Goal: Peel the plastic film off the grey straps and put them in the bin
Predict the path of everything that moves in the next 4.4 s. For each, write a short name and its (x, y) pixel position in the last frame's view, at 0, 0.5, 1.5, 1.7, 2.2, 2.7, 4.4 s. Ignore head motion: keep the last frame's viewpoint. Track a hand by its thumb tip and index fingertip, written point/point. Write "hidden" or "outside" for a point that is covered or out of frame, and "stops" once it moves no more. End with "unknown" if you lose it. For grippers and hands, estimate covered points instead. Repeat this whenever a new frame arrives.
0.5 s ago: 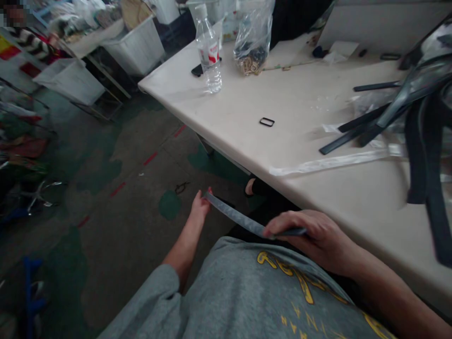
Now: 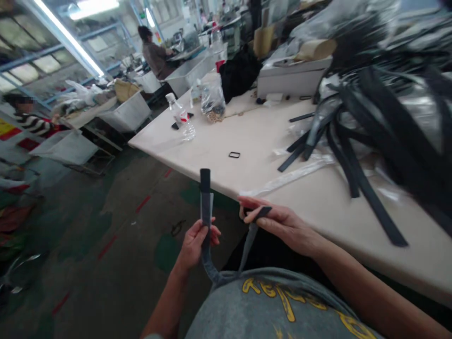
dark grey strap: (214, 274) (315, 258) hidden hidden hidden hidden hidden
clear plastic sleeve: (210, 266) (313, 261) hidden hidden hidden hidden hidden
clear plastic sleeve: (290, 177) (290, 177) (290, 177) (290, 177) (290, 177) (295, 183) (191, 213)
left hand: (209, 226)/(213, 219) (320, 254)/(316, 240) unknown
right hand: (256, 220)/(245, 223) (375, 235)/(339, 227) unknown

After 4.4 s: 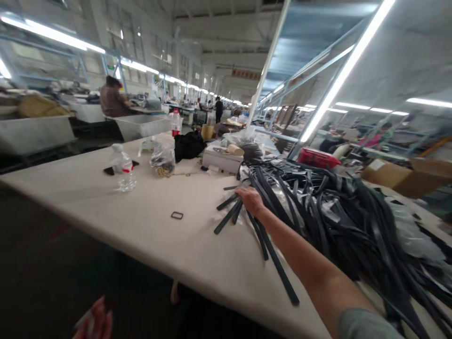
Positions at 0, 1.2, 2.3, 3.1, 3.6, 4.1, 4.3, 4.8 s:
dark grey strap: (239, 202) (218, 273) (198, 291) (157, 306) (150, 308) (144, 319) (149, 330) (142, 322)
clear plastic sleeve: (86, 320) (141, 308) (119, 319) outside (113, 328) (125, 318) (127, 319) (140, 316)
left hand: (112, 296)/(112, 291) (143, 307)/(149, 304) (126, 313)/(131, 311) (120, 318)/(126, 312) (126, 313)/(131, 308) (124, 315)/(131, 309) (132, 316)/(140, 309) (129, 316)/(146, 314)
right hand: (238, 194)/(235, 194) (156, 315)/(156, 318) (164, 316)/(157, 300) (157, 303)/(148, 282) (157, 301)/(148, 290) (170, 325)/(153, 328) (163, 333)/outside (147, 316)/(137, 329)

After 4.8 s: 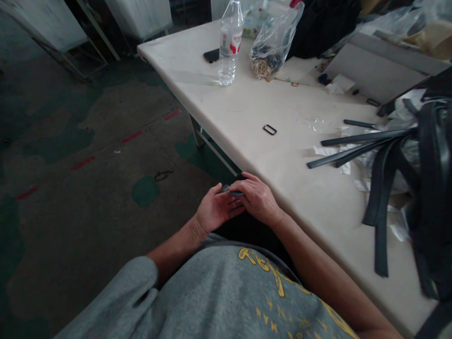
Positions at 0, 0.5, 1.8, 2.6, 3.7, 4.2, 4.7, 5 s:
dark grey strap: (233, 193) (212, 218) outside outside hidden hidden hidden hidden
clear plastic sleeve: (223, 188) (201, 207) outside hidden hidden hidden hidden hidden
dark grey strap: hidden hidden hidden hidden outside outside (382, 281) (321, 242)
clear plastic sleeve: hidden hidden hidden hidden hidden (318, 151) (322, 168) (316, 195)
left hand: (222, 185)/(233, 190) (175, 176)/(180, 172) (336, 316)/(331, 316) unknown
right hand: (237, 192)/(229, 194) (264, 242)/(254, 245) unknown

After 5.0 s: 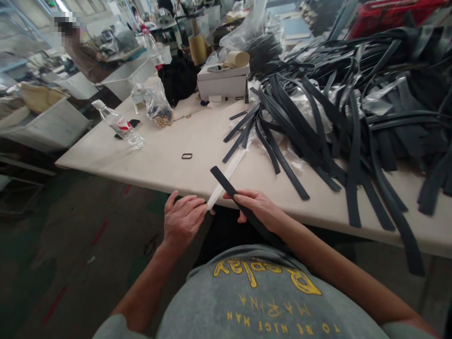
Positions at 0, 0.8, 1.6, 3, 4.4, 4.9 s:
dark grey strap: (247, 212) (245, 200) (248, 199) (237, 209) (200, 228) (192, 225)
clear plastic sleeve: (222, 184) (234, 204) (242, 208) hidden (168, 230) (167, 226)
left hand: (205, 208)/(209, 207) (233, 213)/(236, 213) (242, 218)/(242, 222) unknown
right hand: (233, 196)/(225, 197) (233, 197)/(229, 200) (241, 201)/(242, 209) (238, 215)/(240, 226) (203, 228)/(191, 217) (199, 226)/(189, 215)

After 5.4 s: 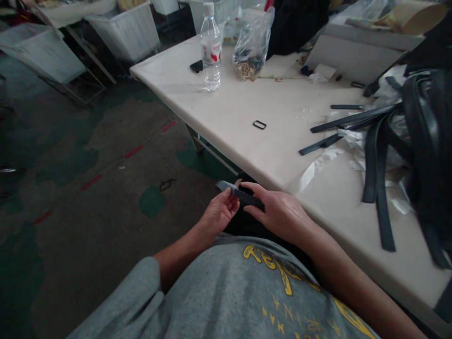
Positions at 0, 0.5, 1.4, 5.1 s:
dark grey strap: (247, 199) (251, 213) (241, 224) hidden
clear plastic sleeve: (225, 186) (222, 187) (227, 214) hidden
clear plastic sleeve: (311, 172) (311, 172) (311, 172) (196, 163)
left hand: (229, 188)/(230, 189) (224, 190)/(225, 191) (185, 176)/(193, 172) (139, 124)/(139, 126)
right hand: (252, 205)/(244, 185) (284, 226)/(261, 225) (288, 240)/(279, 245) unknown

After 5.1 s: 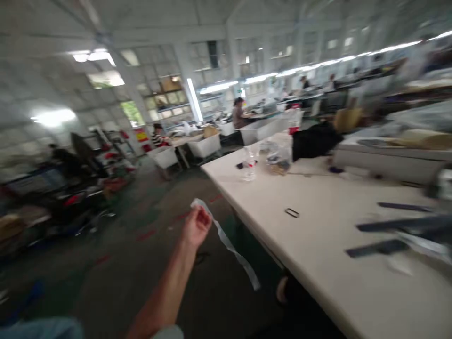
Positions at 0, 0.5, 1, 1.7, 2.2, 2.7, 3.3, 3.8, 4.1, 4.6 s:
clear plastic sleeve: (226, 240) (209, 237) (223, 254) (228, 264) (208, 251) (209, 246) (241, 265) (244, 270) (247, 271) (245, 276)
dark grey strap: hidden hidden (365, 307) (269, 279) (251, 264) (250, 269) (263, 279) (265, 289) (269, 291) (262, 295)
left hand: (196, 206)/(197, 208) (210, 234)/(213, 235) (225, 253)/(227, 253) (238, 263)/(240, 263) (235, 261)/(237, 260) (240, 261)/(242, 262) (248, 270)/(250, 269) (249, 272)/(254, 276) (252, 273)/(255, 277) (253, 281)/(257, 285)

